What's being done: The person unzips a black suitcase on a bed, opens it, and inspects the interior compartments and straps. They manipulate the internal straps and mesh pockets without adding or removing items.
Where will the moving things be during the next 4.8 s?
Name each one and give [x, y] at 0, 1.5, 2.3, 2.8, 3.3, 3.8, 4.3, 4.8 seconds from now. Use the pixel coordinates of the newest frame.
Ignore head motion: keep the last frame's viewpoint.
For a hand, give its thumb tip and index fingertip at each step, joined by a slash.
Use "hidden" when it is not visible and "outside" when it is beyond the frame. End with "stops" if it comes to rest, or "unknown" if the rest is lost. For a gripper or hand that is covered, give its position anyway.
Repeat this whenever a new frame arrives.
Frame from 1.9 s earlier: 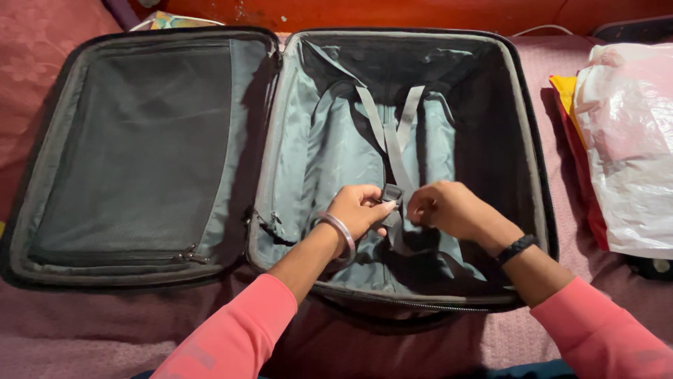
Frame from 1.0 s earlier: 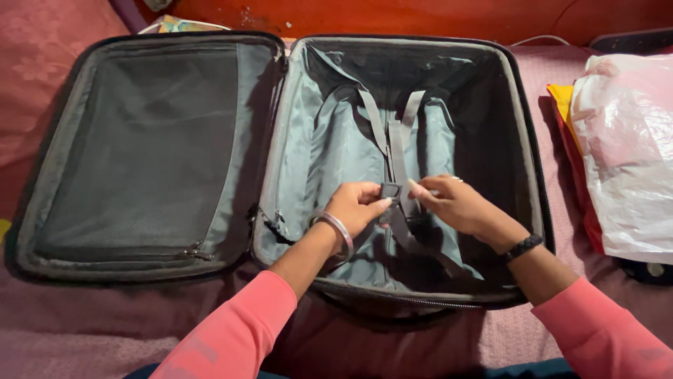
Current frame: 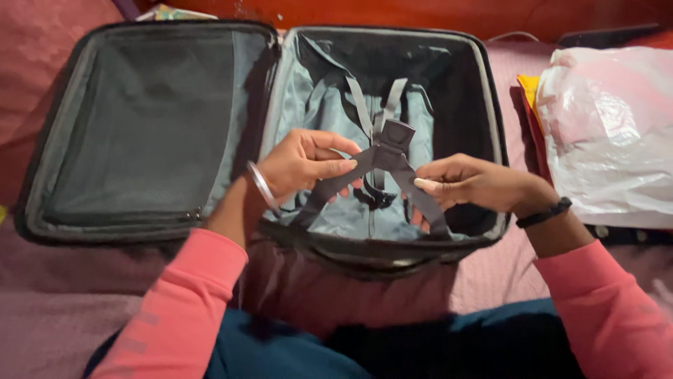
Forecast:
gray V-shaped strap with buckle socket: [388, 157] [384, 309] [382, 291] [369, 289] [369, 289] [369, 289] [369, 289] hidden
left hand: [352, 163]/[363, 154] [335, 258]/[352, 224] [343, 265]/[333, 234] [366, 251]/[348, 235] [358, 214]/[352, 184] [340, 193]/[338, 162] [350, 154]/[342, 132] [369, 94]/[360, 118]
right hand: [420, 186]/[409, 206] [444, 277]/[427, 241] [432, 288]/[414, 247] [415, 253]/[400, 232] [396, 214]/[394, 180] [378, 190]/[382, 149] [366, 144]/[378, 144] [374, 110]/[391, 98]

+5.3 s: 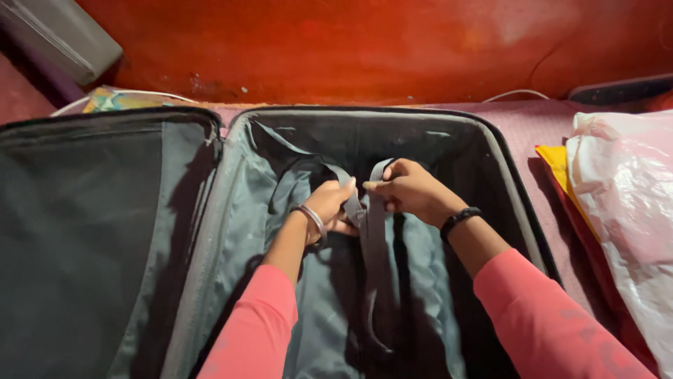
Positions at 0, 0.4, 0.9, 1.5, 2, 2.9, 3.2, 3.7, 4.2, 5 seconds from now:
long gray strap with black clip: [364, 211] [367, 149] [372, 121] [369, 109] [362, 114] [372, 104] [379, 89] [402, 103] [384, 91] [380, 100]
left hand: [353, 181]/[359, 195] [340, 131]/[352, 126] [357, 119]/[354, 94] [366, 78]/[346, 104] [350, 77]/[322, 90] [350, 128]/[352, 121] [364, 132]/[353, 127] [370, 124]/[354, 130] [365, 116]/[357, 119] [362, 102]/[343, 109]
right hand: [368, 184]/[384, 180] [399, 128]/[402, 125] [399, 134]/[384, 104] [376, 120]/[375, 97] [380, 133]/[377, 104] [401, 89]/[415, 79] [408, 71]/[385, 75] [412, 88]/[420, 104] [389, 100]/[387, 98] [367, 118]/[374, 111]

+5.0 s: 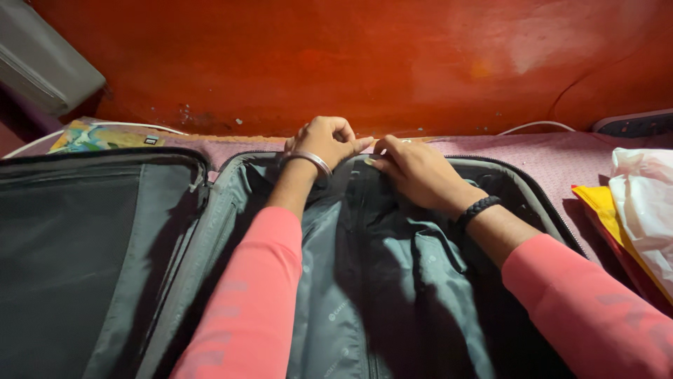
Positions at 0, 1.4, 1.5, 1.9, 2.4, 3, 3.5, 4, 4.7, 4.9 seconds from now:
long gray strap with black clip: [391, 153] [353, 218] [353, 218] [353, 218] hidden hidden hidden hidden hidden hidden
left hand: [368, 142]/[347, 148] outside/[131, 334] outside/[72, 372] outside outside outside outside outside outside outside
right hand: [374, 162]/[381, 153] outside/[184, 328] outside outside outside outside outside outside outside outside

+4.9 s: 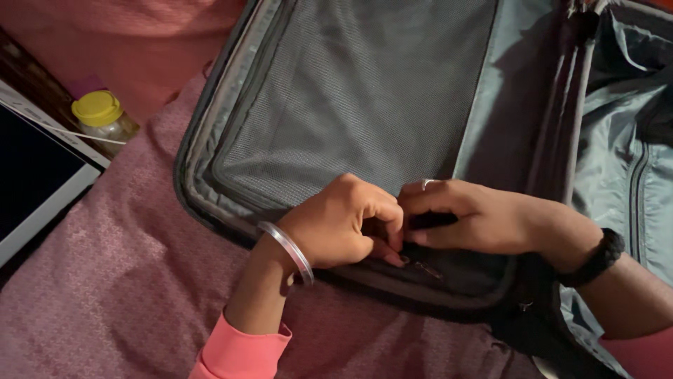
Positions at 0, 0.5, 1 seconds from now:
metal mesh-pocket zipper pull: [406, 260] [389, 248] [356, 231]
left hand: [387, 253]/[393, 244] [362, 230]/[377, 229] [322, 217]/[337, 217]
right hand: [411, 244]/[394, 241] [404, 260]/[396, 249] [393, 246]/[409, 242]

